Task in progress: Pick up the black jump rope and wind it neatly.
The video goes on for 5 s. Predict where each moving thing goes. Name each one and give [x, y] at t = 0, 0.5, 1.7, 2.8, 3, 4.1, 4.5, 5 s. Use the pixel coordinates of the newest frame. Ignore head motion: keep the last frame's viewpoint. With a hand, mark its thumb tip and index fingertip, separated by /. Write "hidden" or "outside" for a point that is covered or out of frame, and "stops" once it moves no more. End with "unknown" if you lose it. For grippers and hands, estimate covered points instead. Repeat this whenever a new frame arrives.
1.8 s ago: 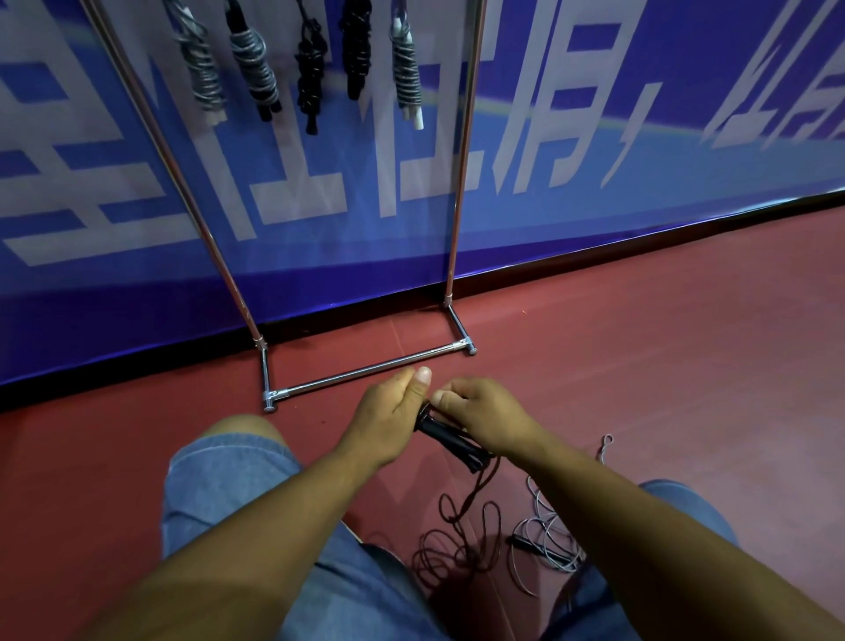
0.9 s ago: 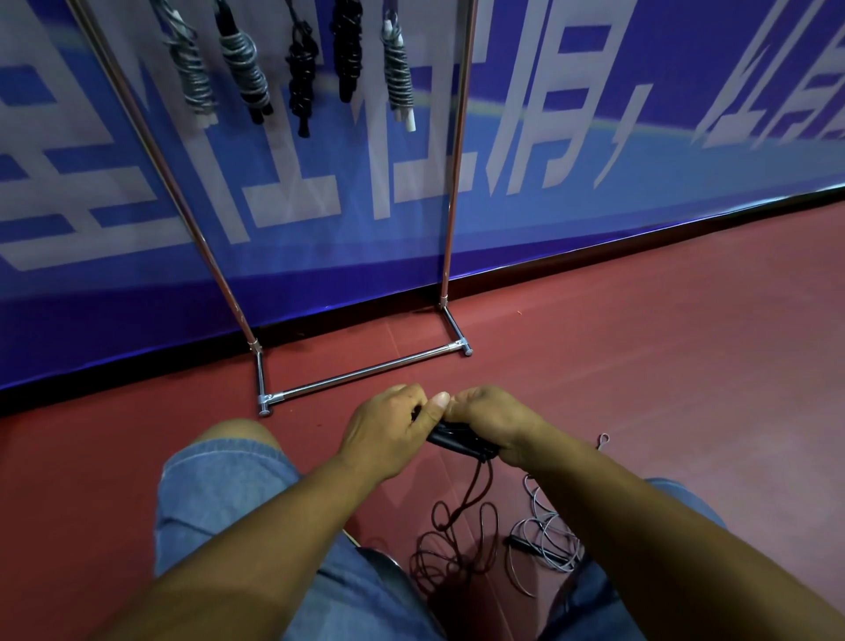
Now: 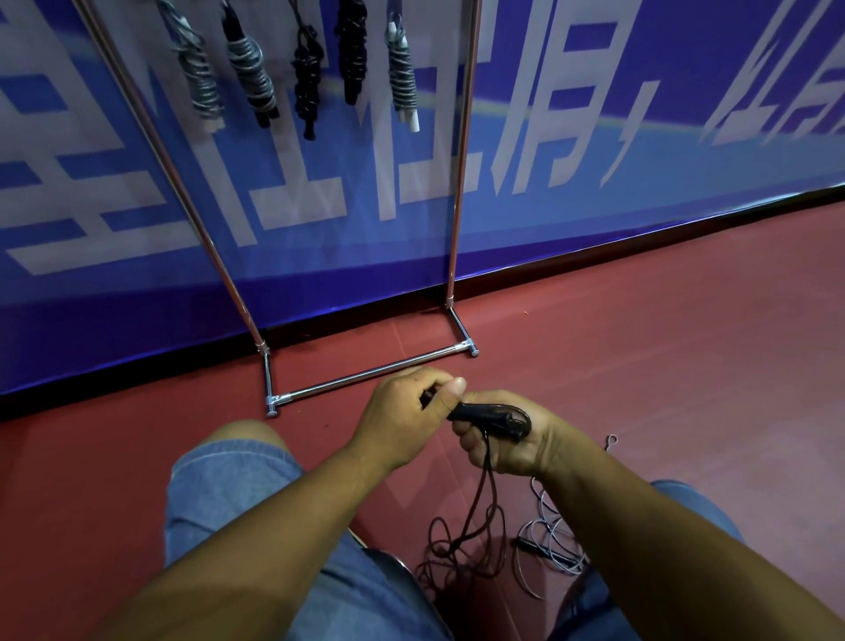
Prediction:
black jump rope: [479, 416] [476, 434] [442, 388] [446, 447] [452, 449] [426, 391] [414, 433] [446, 450]
left hand: [453, 376]/[456, 392] [455, 399]/[442, 423] [407, 367]/[411, 395] [420, 384]/[412, 420] [435, 397]/[414, 423] [390, 361]/[408, 383] [415, 394]/[400, 421] [435, 403]/[412, 429]
right hand: [450, 397]/[448, 419] [452, 411]/[454, 437] [417, 418]/[421, 441] [426, 416]/[436, 424] [426, 408]/[435, 421] [409, 441]/[414, 463] [423, 427]/[444, 443] [434, 415]/[442, 435]

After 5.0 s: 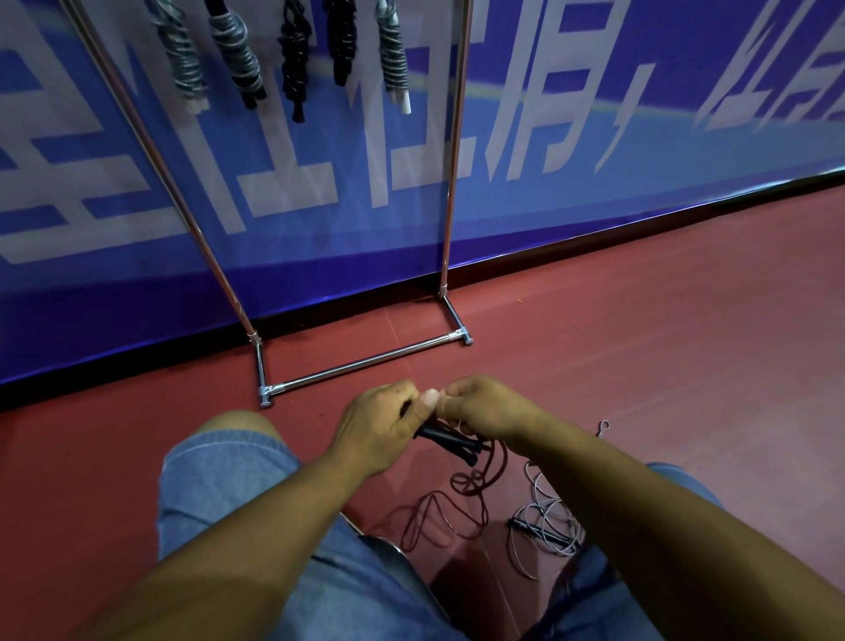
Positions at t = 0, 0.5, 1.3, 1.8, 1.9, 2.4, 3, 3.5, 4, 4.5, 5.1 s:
black jump rope: [442, 437] [456, 440] [446, 442] [456, 426] [456, 425] [452, 416] [451, 421] [461, 395] [427, 388] [446, 451] [465, 409]
left hand: [431, 390]/[408, 417] [444, 400]/[435, 415] [445, 447]/[428, 426] [452, 420]/[425, 414] [449, 420]/[424, 413] [446, 402]/[430, 401] [433, 385]/[426, 411] [429, 360]/[437, 393] [401, 360]/[398, 385] [429, 399]/[415, 423] [437, 364]/[448, 398]
right hand: [430, 402]/[438, 422] [443, 407]/[469, 424] [431, 417]/[452, 435] [429, 390]/[443, 413] [428, 389]/[445, 414] [430, 376]/[443, 404] [436, 387]/[464, 408] [460, 383]/[443, 398] [412, 444]/[409, 439] [432, 426]/[442, 426] [455, 403]/[447, 425]

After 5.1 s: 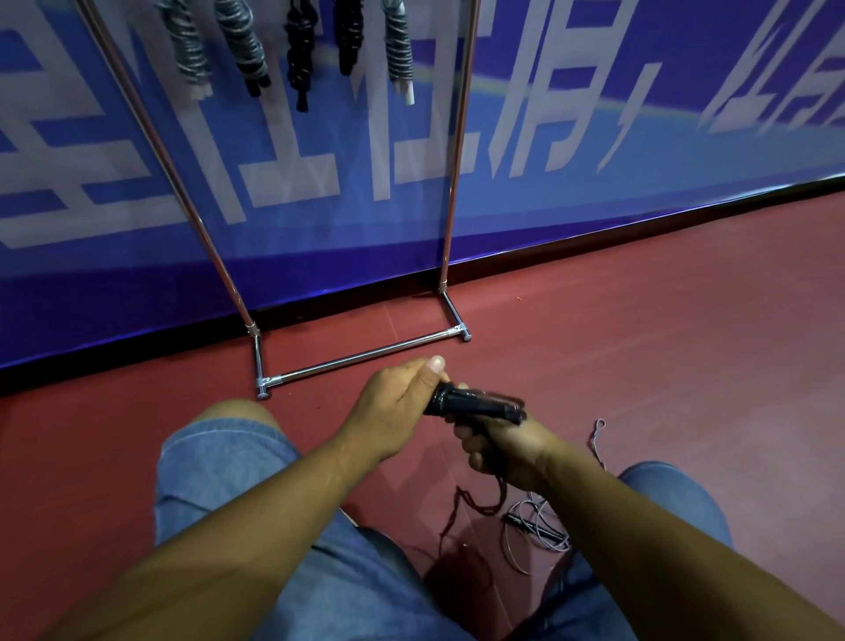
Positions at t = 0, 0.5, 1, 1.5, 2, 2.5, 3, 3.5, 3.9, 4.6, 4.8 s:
black jump rope: [465, 403] [418, 394] [437, 452] [443, 445] [443, 439] [453, 446] [459, 459] [475, 425] [433, 419] [443, 439] [448, 427]
left hand: [437, 357]/[447, 391] [396, 364]/[387, 392] [426, 407]/[413, 425] [429, 406]/[424, 422] [431, 407]/[423, 417] [444, 422]/[433, 422] [456, 447]/[445, 436] [455, 397]/[457, 412] [419, 394]/[405, 403] [433, 393]/[411, 422] [434, 384]/[423, 411]
right hand: [454, 397]/[446, 418] [405, 447]/[429, 457] [440, 423]/[440, 429] [441, 426]/[442, 436] [442, 415]/[446, 430] [445, 418]/[451, 435] [452, 432]/[456, 446] [467, 421]/[462, 434] [419, 466]/[439, 476] [438, 403]/[455, 424] [449, 403]/[449, 423]

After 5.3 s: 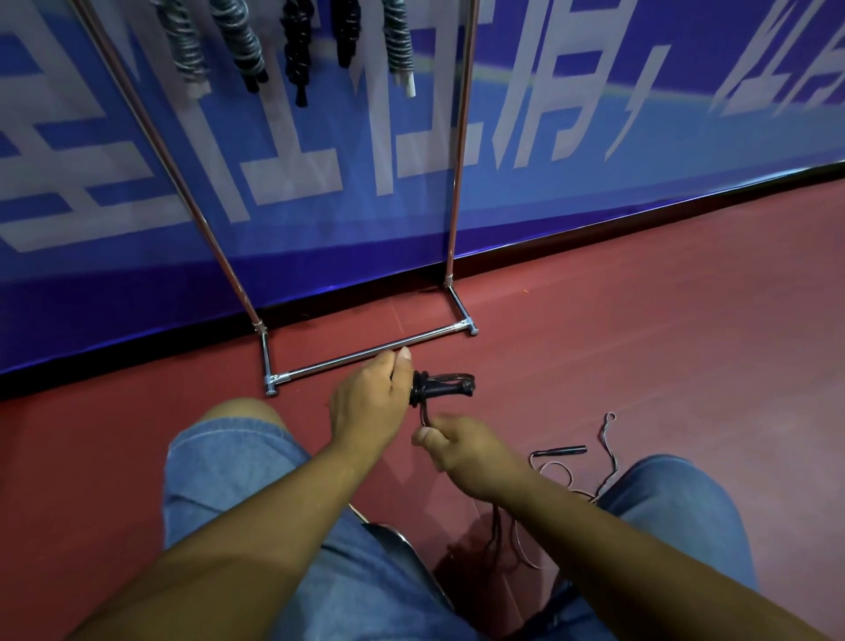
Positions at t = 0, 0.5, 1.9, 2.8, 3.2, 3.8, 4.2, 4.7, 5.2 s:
black jump rope: [432, 386] [426, 430] [450, 418] [467, 406] [432, 369] [443, 411] [443, 422] [438, 371] [434, 397]
left hand: [403, 351]/[394, 388] [418, 389]/[392, 410] [459, 420]/[446, 407] [475, 419]/[456, 405] [438, 380]/[434, 348] [448, 430]/[457, 395] [460, 448]/[456, 415] [447, 381]/[445, 362] [445, 402]/[436, 373]
right hand: [417, 433]/[431, 454] [438, 400]/[458, 419] [452, 396]/[457, 406] [477, 403]/[474, 410] [444, 416]/[452, 439] [457, 400]/[469, 404] [462, 403]/[474, 414] [455, 406]/[443, 420] [450, 435]/[466, 442]

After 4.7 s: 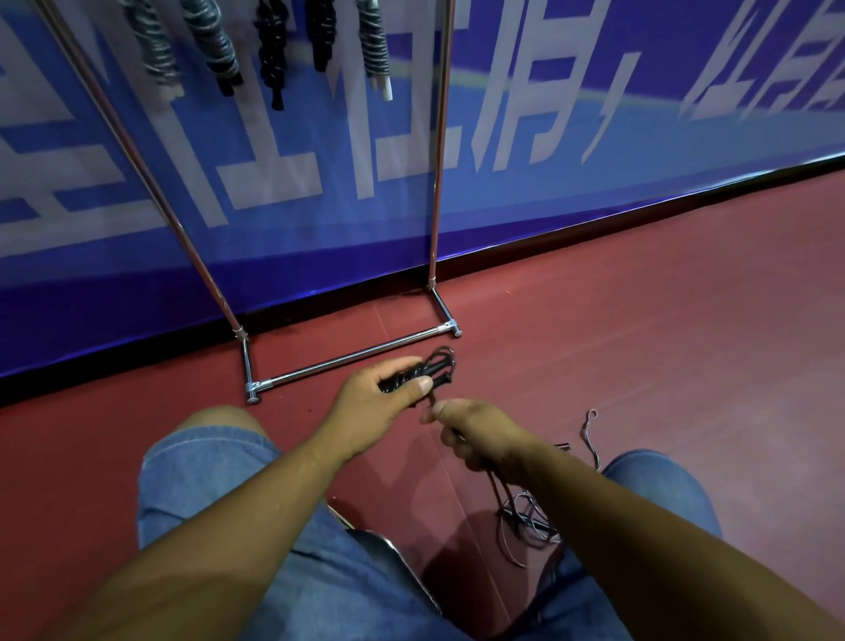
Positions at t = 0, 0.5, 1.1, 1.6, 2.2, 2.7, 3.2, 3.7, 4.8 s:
black jump rope: [417, 374] [414, 401] [417, 436] [417, 447] [417, 452] [419, 418] [406, 391] [396, 393] [411, 453]
left hand: [426, 384]/[425, 365] [426, 405]/[416, 377] [421, 446]/[431, 419] [429, 477]/[430, 455] [428, 472]/[433, 455] [425, 431]/[430, 399] [411, 398]/[414, 378] [400, 398]/[400, 381] [430, 472]/[422, 460]
right hand: [435, 408]/[424, 424] [431, 438]/[447, 445] [436, 445]/[450, 454] [428, 439]/[436, 447] [427, 429]/[455, 443] [433, 420]/[438, 439] [423, 413]/[419, 438] [418, 433]/[439, 439] [425, 416]/[428, 418]

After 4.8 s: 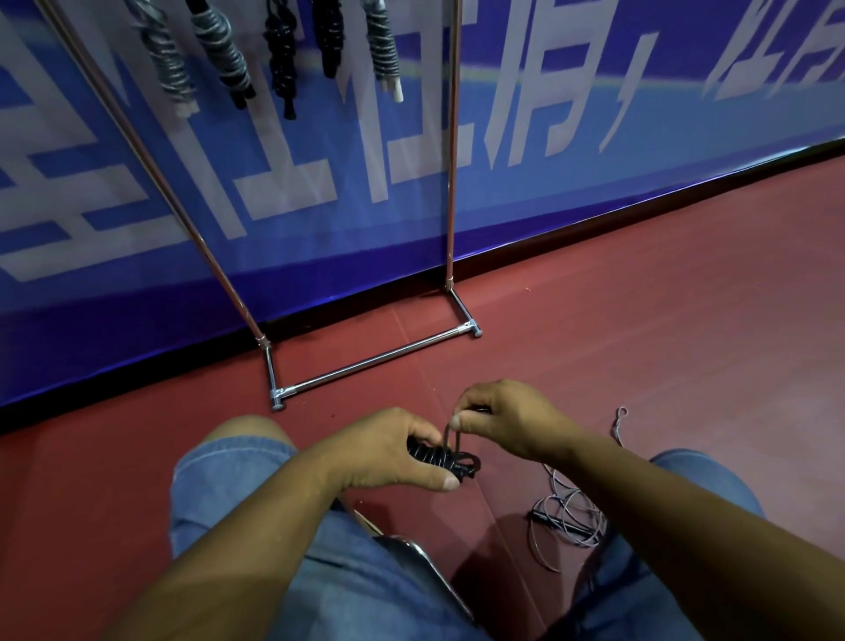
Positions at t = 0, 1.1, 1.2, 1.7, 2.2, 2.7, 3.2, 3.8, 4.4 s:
black jump rope: [438, 459] [423, 387] [419, 386] [404, 369] [418, 381] [415, 378] [410, 383] [418, 385] [418, 384]
left hand: [459, 479]/[450, 465] [438, 396]/[430, 361] [434, 394]/[422, 360] [421, 379]/[411, 347] [438, 376]/[415, 357] [445, 391]/[414, 343] [440, 392]/[417, 357] [454, 388]/[423, 364] [451, 388]/[443, 351]
right hand: [451, 420]/[454, 422] [442, 432]/[440, 441] [443, 431]/[439, 437] [457, 420]/[445, 395] [445, 420]/[440, 389] [435, 384]/[439, 357] [435, 393]/[429, 342] [447, 368]/[427, 346] [454, 360]/[436, 364]

